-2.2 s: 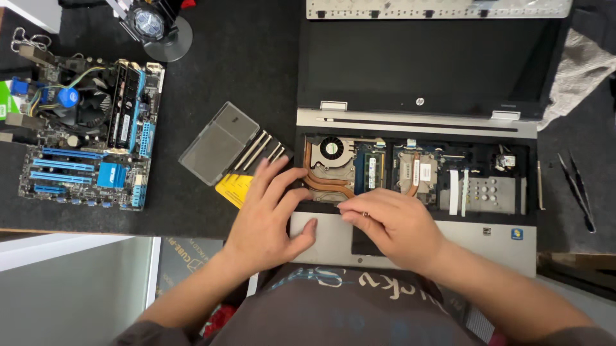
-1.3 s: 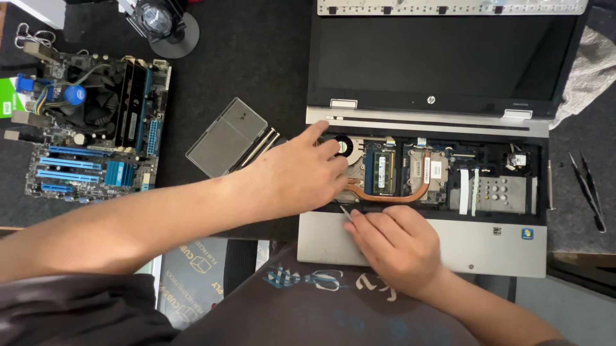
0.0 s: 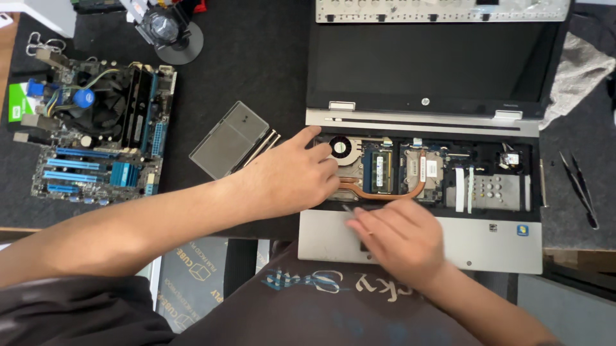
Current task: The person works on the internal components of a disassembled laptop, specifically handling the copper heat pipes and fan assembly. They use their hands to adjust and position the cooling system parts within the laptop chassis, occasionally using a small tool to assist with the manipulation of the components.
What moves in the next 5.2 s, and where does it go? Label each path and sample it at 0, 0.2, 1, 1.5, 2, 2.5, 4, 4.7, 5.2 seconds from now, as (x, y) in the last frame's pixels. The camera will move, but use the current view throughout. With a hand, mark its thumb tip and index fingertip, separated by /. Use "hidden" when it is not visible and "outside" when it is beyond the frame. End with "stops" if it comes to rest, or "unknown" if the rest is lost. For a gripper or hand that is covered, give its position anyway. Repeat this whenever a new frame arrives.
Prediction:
thin metal screwdriver bit: (348, 210) (386, 197) (397, 159) (399, 158) (383, 174) (402, 177) hidden hidden (477, 163)
left hand: (326, 176)/(317, 182) (324, 184)/(324, 172) (334, 170)/(332, 149) (336, 170)/(336, 143) (335, 163)/(339, 142) (335, 156)/(340, 134) (336, 156)/(336, 139) (337, 158)/(332, 144) (336, 148)/(326, 148)
right hand: (348, 223)/(356, 217) (382, 203)/(382, 198) (387, 156)/(390, 158) (388, 158)/(390, 160) (388, 170)/(386, 169) (411, 174)/(396, 162) (356, 187)/(367, 182) (377, 173)/(374, 162) (482, 174)/(483, 158)

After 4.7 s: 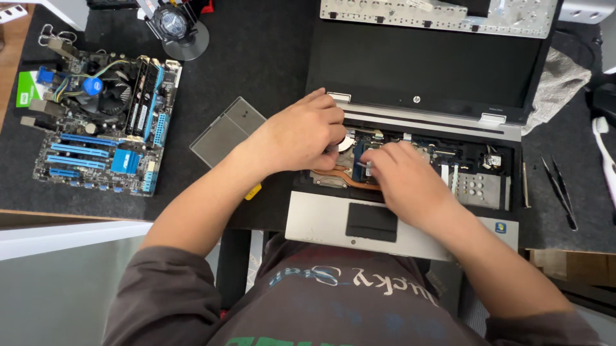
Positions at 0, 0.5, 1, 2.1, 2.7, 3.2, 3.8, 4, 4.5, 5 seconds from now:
right hand: (372, 171)/(369, 160) (469, 174)/(471, 160) (403, 174)/(400, 144) (408, 153)/(406, 138) (406, 195)/(406, 148) (407, 193)/(403, 150) (407, 191)/(405, 151) (408, 190)/(406, 152) (408, 192)/(408, 155) (410, 190)/(410, 158)

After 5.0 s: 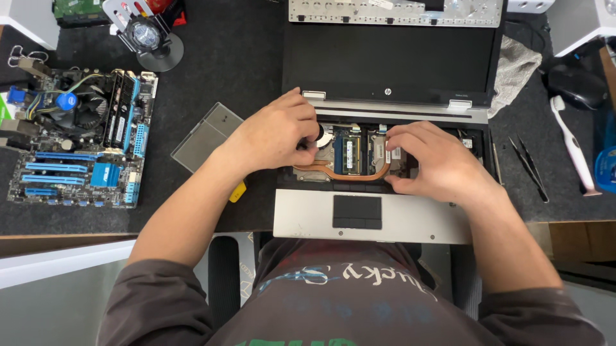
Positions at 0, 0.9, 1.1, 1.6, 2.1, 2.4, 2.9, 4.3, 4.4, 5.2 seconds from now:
thin metal screwdriver bit: (498, 163) (498, 163) (496, 161) (493, 157) (347, 172) (307, 174) (306, 174) hidden hidden hidden
copper heat pipe and fan assembly: (328, 171) (327, 171) (329, 171) (327, 173) (325, 170) (314, 167) (313, 165) hidden hidden (325, 171)
right hand: (392, 179)/(389, 148) (391, 179)/(385, 151) (440, 165)/(444, 150) (496, 172)/(502, 171) (368, 172)/(365, 164) (325, 168)/(329, 163) (321, 168)/(328, 164) (302, 169)/(307, 164) (299, 174)/(305, 169) (451, 161)/(463, 151)

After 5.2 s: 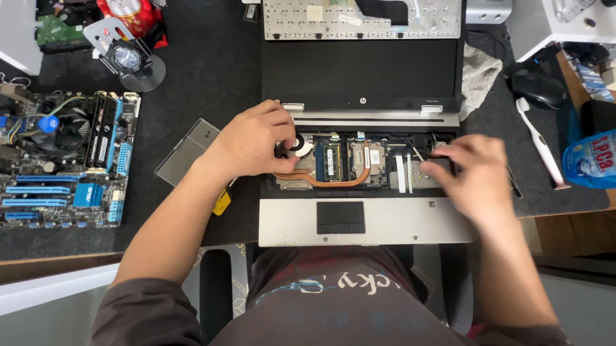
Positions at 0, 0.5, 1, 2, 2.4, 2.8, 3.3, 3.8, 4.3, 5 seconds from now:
thin metal screwdriver bit: (419, 155) (417, 153) (278, 190) hidden hidden hidden hidden hidden hidden hidden
copper heat pipe and fan assembly: (309, 178) (309, 176) (289, 176) hidden hidden hidden hidden hidden hidden hidden
right hand: (430, 162)/(441, 152) (424, 161)/(432, 163) (301, 180)/(300, 178) (278, 179)/(297, 170) (287, 186)/(291, 175) (288, 186)/(292, 173) (283, 181)/(292, 167) (283, 179)/(292, 170) (281, 182)/(289, 172) (284, 185)/(287, 170)

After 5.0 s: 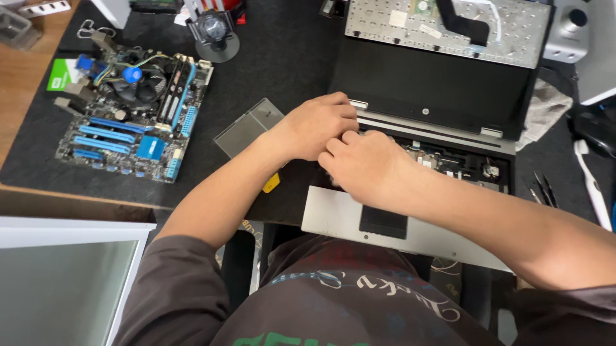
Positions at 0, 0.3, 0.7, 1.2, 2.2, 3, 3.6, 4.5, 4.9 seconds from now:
thin metal screwdriver bit: hidden hidden hidden hidden (378, 153) (357, 160) (390, 166) (445, 176) (520, 98)
silver-backed laptop keyboard: (447, 25) (447, 25) (447, 25) (447, 25) (447, 25) (447, 25) (447, 25) (447, 25) (449, 43)
left hand: (349, 143)/(343, 140) (348, 142)/(342, 139) (349, 143)/(343, 140) (351, 146)/(345, 139) (349, 106)/(349, 105) (352, 109)/(351, 109) (355, 215)/(313, 147) (352, 185)/(335, 150) (356, 48)/(325, 22)
right hand: (334, 178)/(341, 164) (336, 171)/(340, 168) (336, 171)/(342, 169) (329, 181)/(342, 163) (385, 158)/(383, 168) (369, 161)/(367, 167) (369, 166)/(365, 174) (450, 180)/(447, 182) (522, 106)/(516, 111)

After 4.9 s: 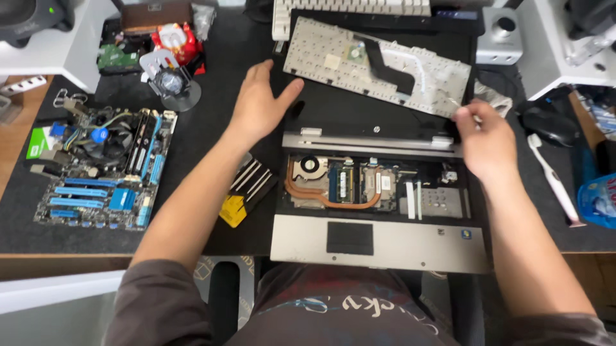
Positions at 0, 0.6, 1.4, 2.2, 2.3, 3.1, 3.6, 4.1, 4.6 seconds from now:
thin metal screwdriver bit: (458, 105) (443, 67) (344, 174) (345, 182) (345, 183) (326, 212) (314, 209) stops
silver-backed laptop keyboard: (377, 67) (383, 53) (383, 63) stops
left hand: (297, 83)/(269, 63) (310, 110)/(289, 76) (322, 177)/(316, 158) (322, 176)/(308, 163) (323, 176)/(308, 163) (322, 175)/(307, 163) (324, 176)/(307, 163) (324, 176)/(309, 162) (300, 157)/(293, 156)
right hand: (461, 112)/(459, 116) (451, 78)/(445, 87) (353, 179)/(354, 177) (353, 185)/(352, 183) (353, 184)/(352, 183) (338, 215)/(336, 212) (323, 220)/(321, 214) (327, 228)/(320, 217) (326, 228)/(320, 216)

